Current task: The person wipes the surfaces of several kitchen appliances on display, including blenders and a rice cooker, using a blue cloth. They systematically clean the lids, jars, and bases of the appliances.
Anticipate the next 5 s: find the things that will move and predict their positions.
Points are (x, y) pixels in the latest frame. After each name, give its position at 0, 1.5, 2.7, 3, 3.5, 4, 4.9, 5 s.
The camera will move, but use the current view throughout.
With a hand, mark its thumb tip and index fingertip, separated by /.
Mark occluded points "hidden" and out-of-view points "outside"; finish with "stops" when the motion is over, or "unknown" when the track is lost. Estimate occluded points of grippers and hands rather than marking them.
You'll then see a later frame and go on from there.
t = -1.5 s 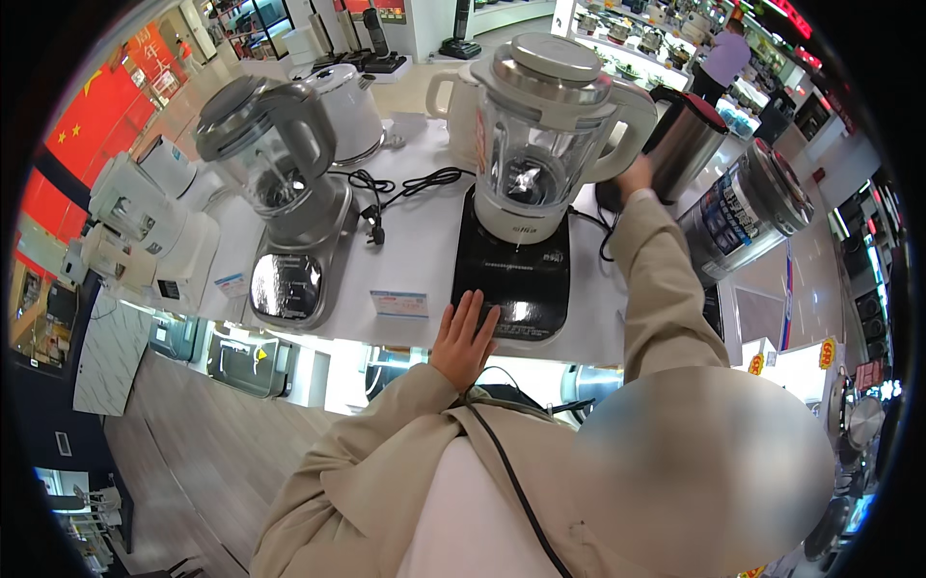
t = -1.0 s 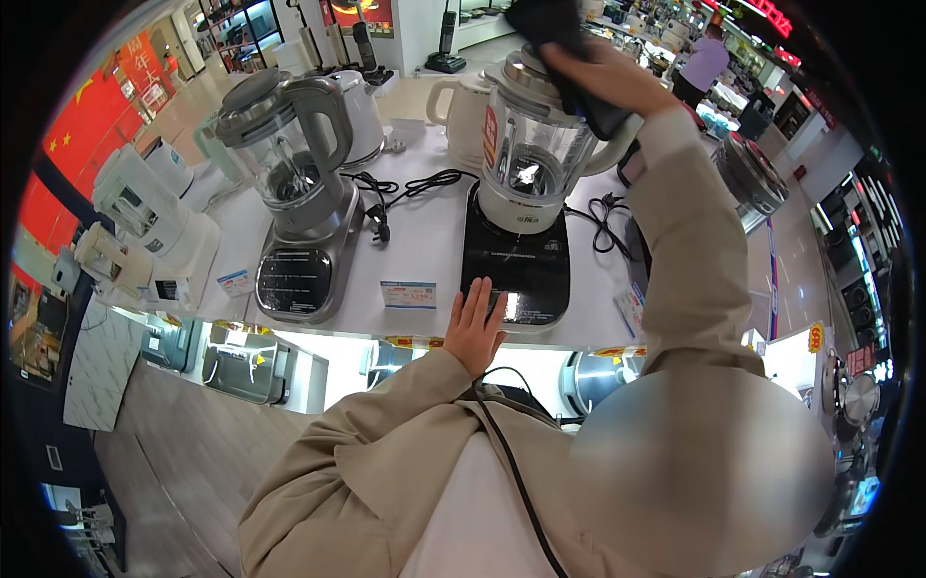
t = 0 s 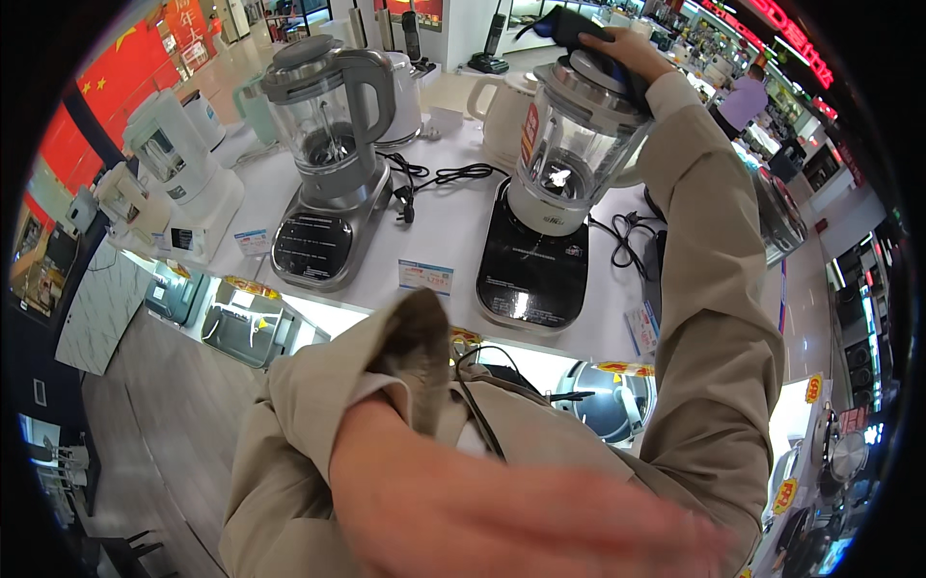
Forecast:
blue and gray cleaning cloth: (590, 43) (584, 96) (557, 69) (536, 70) (575, 128) (619, 89) (580, 46) (605, 60)
left hand: outside (529, 64)/(519, 53) (538, 82)/(522, 55) (539, 88)/(501, 53) (409, 68)/(377, 38) (575, 41)/(569, 17) (614, 90)/(572, 45) (618, 90)/(577, 50)
right hand: (580, 40)/(598, 38) (602, 117)/(590, 78) (528, 49)/(556, 61) (520, 68)/(535, 70) (614, 154)/(590, 112) (615, 105)/(633, 92) (574, 36)/(580, 61) (600, 51)/(608, 68)

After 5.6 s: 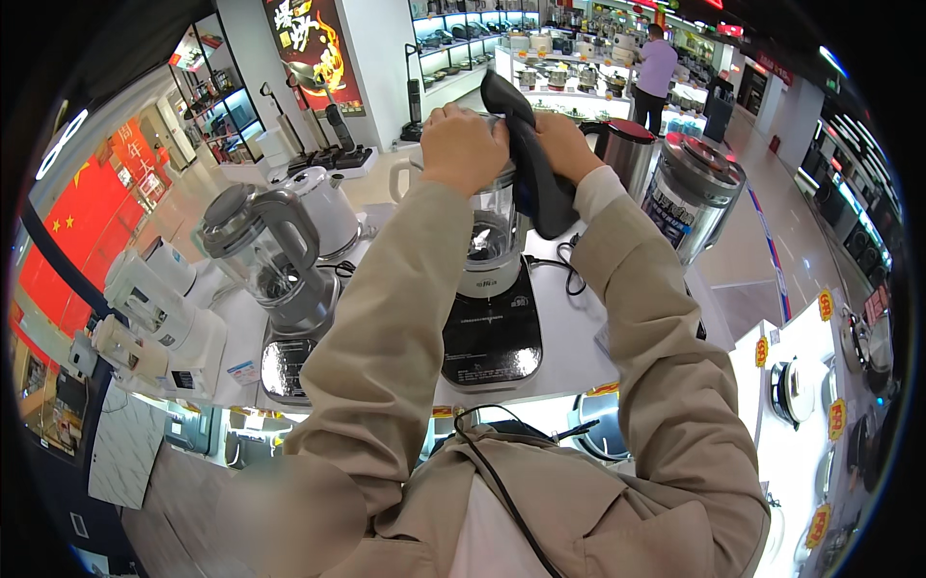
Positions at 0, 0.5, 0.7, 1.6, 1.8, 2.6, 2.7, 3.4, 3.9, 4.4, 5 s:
blue and gray cleaning cloth: (532, 162) (537, 154) (577, 178) (546, 215) (556, 174) (546, 223) (544, 233) (558, 205) (596, 127) (552, 194) (565, 160)
right hand: (513, 123)/(527, 129) (533, 121)/(522, 123) (563, 145)/(549, 136) (558, 170)/(556, 176) (530, 151)/(546, 168) (547, 178)/(558, 172) (543, 188)/(554, 184) (546, 192)/(562, 177) (547, 127)/(552, 131) (569, 143)/(556, 143) (556, 142)/(555, 147)

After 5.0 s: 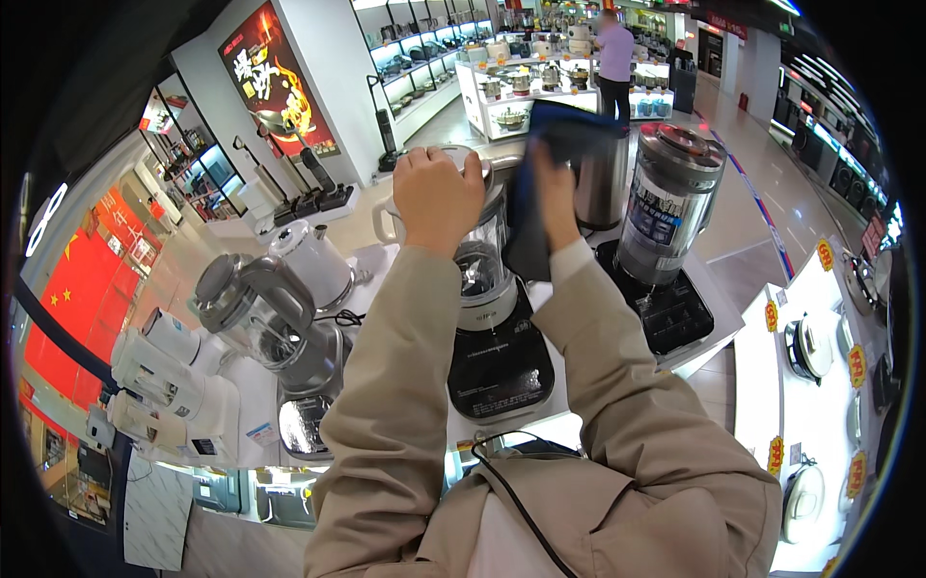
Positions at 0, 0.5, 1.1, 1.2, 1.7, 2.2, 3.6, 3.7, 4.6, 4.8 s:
blue and gray cleaning cloth: (547, 173) (540, 262) (529, 280) (535, 285) (551, 200) (525, 154) (506, 304) (504, 308) (520, 301) (533, 281)
left hand: (477, 156)/(443, 155) (477, 152)/(441, 154) (479, 155)/(441, 157) (477, 154)/(441, 157) (477, 151)/(442, 156) (456, 151)/(450, 140) (454, 147)/(463, 137) stops
right hand: (535, 157)/(535, 162) (526, 259)/(529, 246) (508, 287)/(512, 268) (527, 280)/(530, 260) (540, 195)/(535, 199) (485, 178)/(490, 162) (463, 308)/(480, 267) (470, 317)/(495, 279) (545, 253)/(517, 254) (551, 221)/(519, 220)

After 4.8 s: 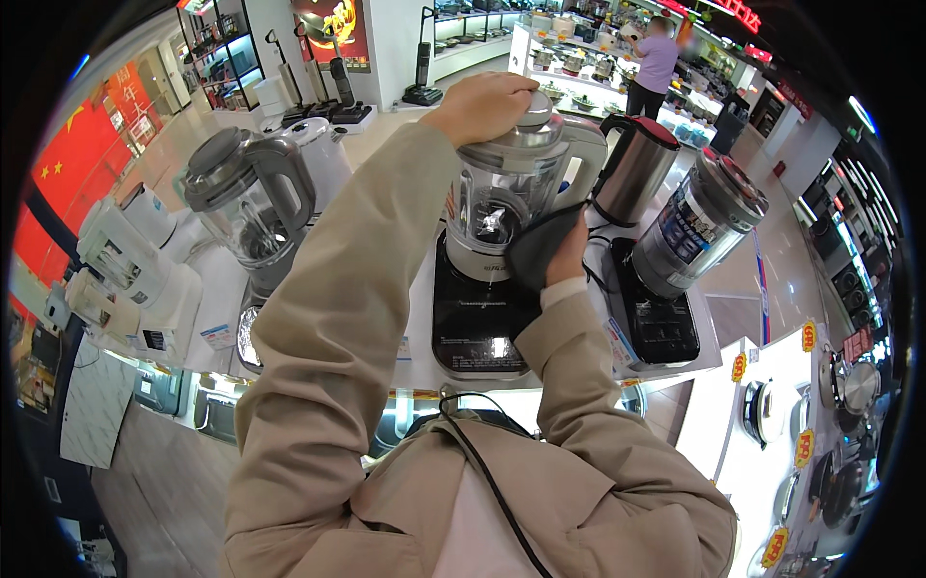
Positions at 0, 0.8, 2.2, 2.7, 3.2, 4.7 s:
blue and gray cleaning cloth: (538, 250) (533, 262) (395, 197) (426, 253) (437, 126) (435, 179)
left hand: (517, 91)/(528, 87) (509, 90)/(520, 85) (371, 198)/(398, 202) (427, 241)/(441, 232) (439, 125)/(448, 123) (436, 141)/(458, 142)
right hand: (575, 198)/(543, 186) (540, 225)/(507, 232) (646, 132)/(636, 110) (593, 114)/(584, 115) (588, 115)/(579, 114) (584, 112)/(578, 119)

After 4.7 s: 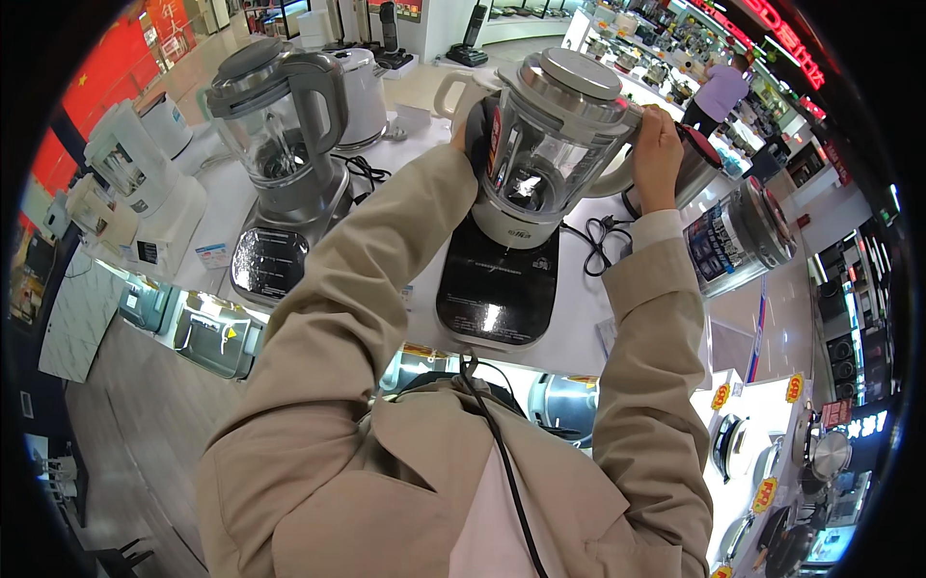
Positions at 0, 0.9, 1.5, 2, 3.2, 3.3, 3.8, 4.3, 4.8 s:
blue and gray cleaning cloth: (482, 133) (467, 157) (451, 198) (455, 209) (452, 209) (496, 222) (564, 220) (549, 250) (561, 261)
left hand: (493, 96)/(515, 103) (470, 137)/(485, 141) (455, 172)/(462, 186) (457, 165)/(452, 176) (436, 171)/(459, 174) (470, 199)/(502, 204) (494, 331)/(498, 278) (487, 344)/(499, 293) (486, 338)/(490, 293)
right hand: (653, 108)/(643, 114) (649, 109)/(641, 107) (646, 107)/(639, 102) (652, 113)/(647, 111) (630, 169)/(662, 155) (546, 246)/(584, 215) (583, 171)/(588, 163) (549, 203)/(543, 204) (534, 274)/(552, 263)

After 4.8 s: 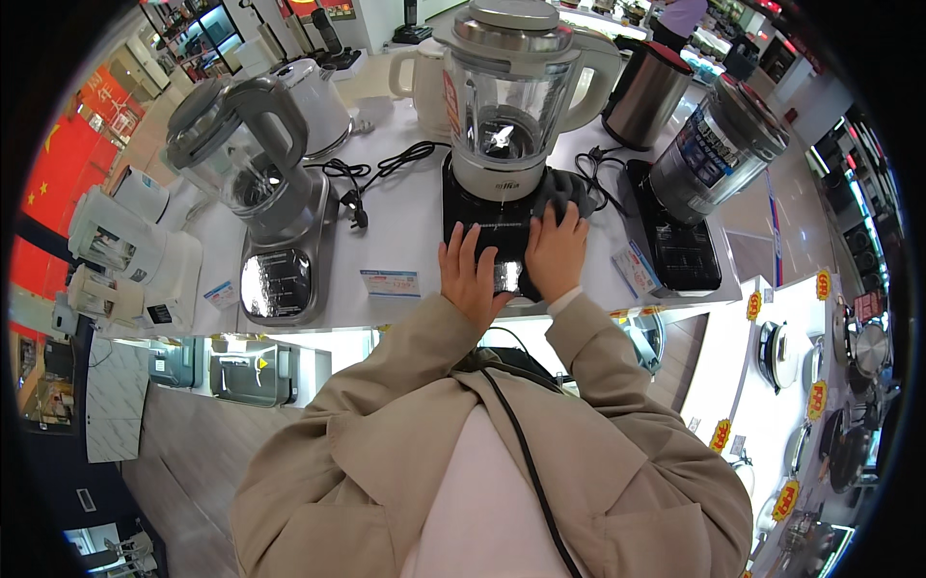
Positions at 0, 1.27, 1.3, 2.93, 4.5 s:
blue and gray cleaning cloth: (558, 202) (532, 298) (543, 294) (635, 312) (651, 357)
left hand: (504, 298)/(496, 252) (485, 379)/(497, 372) (491, 377)/(503, 370) (626, 347)/(635, 337) (607, 362)/(618, 341)
right hand: (535, 222)/(550, 207) (522, 333)/(512, 321) (529, 332)/(520, 319) (620, 364)/(642, 308) (673, 365)/(675, 352)

